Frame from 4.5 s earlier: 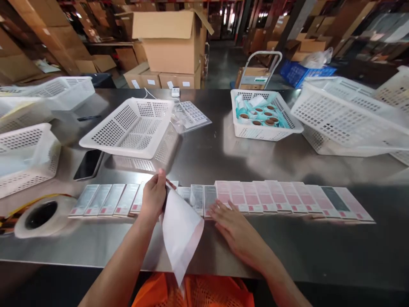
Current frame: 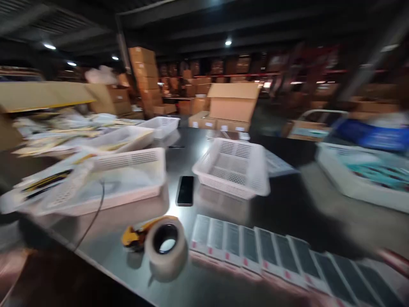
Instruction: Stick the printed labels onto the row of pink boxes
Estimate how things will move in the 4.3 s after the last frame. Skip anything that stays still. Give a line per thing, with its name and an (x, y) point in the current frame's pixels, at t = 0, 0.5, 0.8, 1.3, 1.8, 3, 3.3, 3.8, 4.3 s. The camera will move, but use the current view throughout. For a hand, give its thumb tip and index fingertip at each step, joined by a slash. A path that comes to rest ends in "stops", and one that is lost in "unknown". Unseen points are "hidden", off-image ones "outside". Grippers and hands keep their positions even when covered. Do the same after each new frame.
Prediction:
large grey printed label: hidden hidden hidden outside outside (396, 299) (397, 299) (395, 297) (394, 292)

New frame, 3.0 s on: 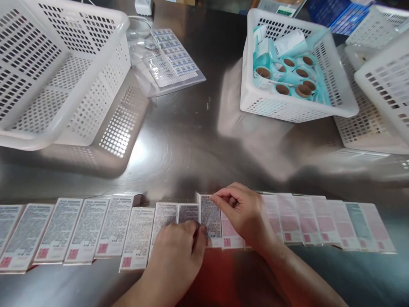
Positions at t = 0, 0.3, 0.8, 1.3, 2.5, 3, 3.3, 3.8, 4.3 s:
clear plastic label folder: (165, 61) (165, 61) (165, 61) (165, 61) (163, 61) (168, 84) (172, 98) (177, 119) (184, 106)
left hand: (199, 226)/(197, 247) (199, 226)/(197, 249) (199, 224)/(197, 247) (208, 234)/(197, 229) (141, 109)/(138, 95) unknown
right hand: (213, 195)/(215, 200) (214, 194)/(215, 199) (214, 194)/(213, 189) (223, 192)/(218, 174) unknown

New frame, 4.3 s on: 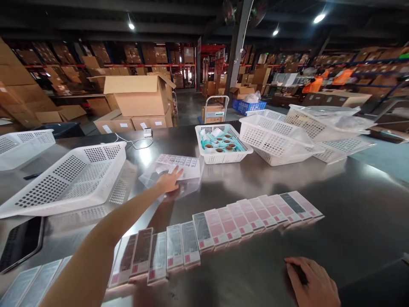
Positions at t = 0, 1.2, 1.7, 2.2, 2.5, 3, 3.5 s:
clear plastic label folder: (174, 171) (161, 153) (159, 169) (156, 186) stops
white perforated plastic basket: (276, 139) (276, 139) (276, 139) (276, 139) (276, 139) (274, 140) (290, 91)
left hand: (177, 184)/(182, 170) (159, 142)/(167, 135) unknown
right hand: (290, 264)/(287, 262) (292, 265)/(287, 263) (291, 263)/(286, 259) (296, 272)/(288, 268) (297, 247)/(293, 232) (284, 142)/(288, 138) (335, 85)/(340, 79)

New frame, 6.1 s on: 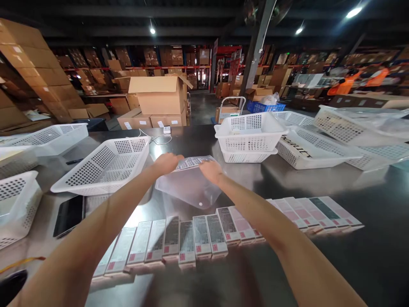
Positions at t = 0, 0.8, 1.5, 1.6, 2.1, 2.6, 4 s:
sheet of small printed stickers: hidden (225, 200) (242, 212) (244, 212) (246, 211) (245, 227) outside
left hand: (175, 163)/(181, 161) (185, 194)/(185, 186) (185, 194)/(189, 189) (187, 195)/(189, 189) (193, 196)/(191, 191) (196, 193)/(195, 190) (42, 271)/(41, 263)

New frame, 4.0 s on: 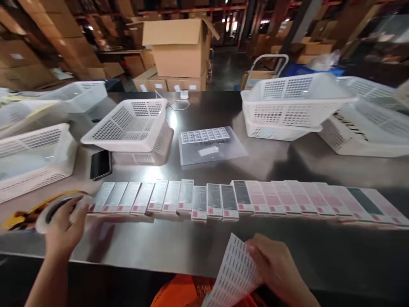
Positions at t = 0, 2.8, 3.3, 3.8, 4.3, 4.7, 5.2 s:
sheet of small printed stickers: (234, 275) (213, 243) (204, 265) (202, 267) (199, 267) (199, 262) (212, 266)
clear tape roll with yellow dispenser: (61, 213) hidden (101, 208) (101, 208) (101, 208) (101, 208) hidden
small white sticker: hidden hidden hidden hidden (212, 230) (211, 229) (229, 211)
right hand: (248, 242)/(247, 255) (221, 226)/(219, 222) (219, 232)/(218, 228) (215, 237)/(211, 231) (216, 239)/(207, 234) (218, 248)/(206, 233) (231, 209)/(230, 216)

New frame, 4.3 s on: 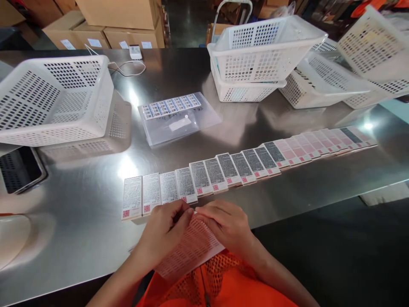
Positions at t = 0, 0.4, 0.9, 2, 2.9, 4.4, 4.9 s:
sheet of small printed stickers: (189, 249) (188, 243) (202, 241) (201, 234) (202, 235) (212, 241) (222, 239)
small white sticker: (197, 209) (195, 208) (212, 182) (204, 183) (206, 188) hidden hidden
small white sticker: hidden hidden hidden hidden hidden (213, 220) (223, 218)
left hand: (191, 208)/(185, 224) (191, 204)/(186, 220) (195, 213)/(198, 216) (194, 216)/(199, 214) (193, 214)/(198, 214) (213, 216)/(200, 229) unknown
right hand: (202, 215)/(193, 213) (206, 222)/(191, 213) (214, 180)/(213, 186) (203, 179)/(209, 190) (220, 182)/(232, 181) (217, 228)/(212, 228) unknown

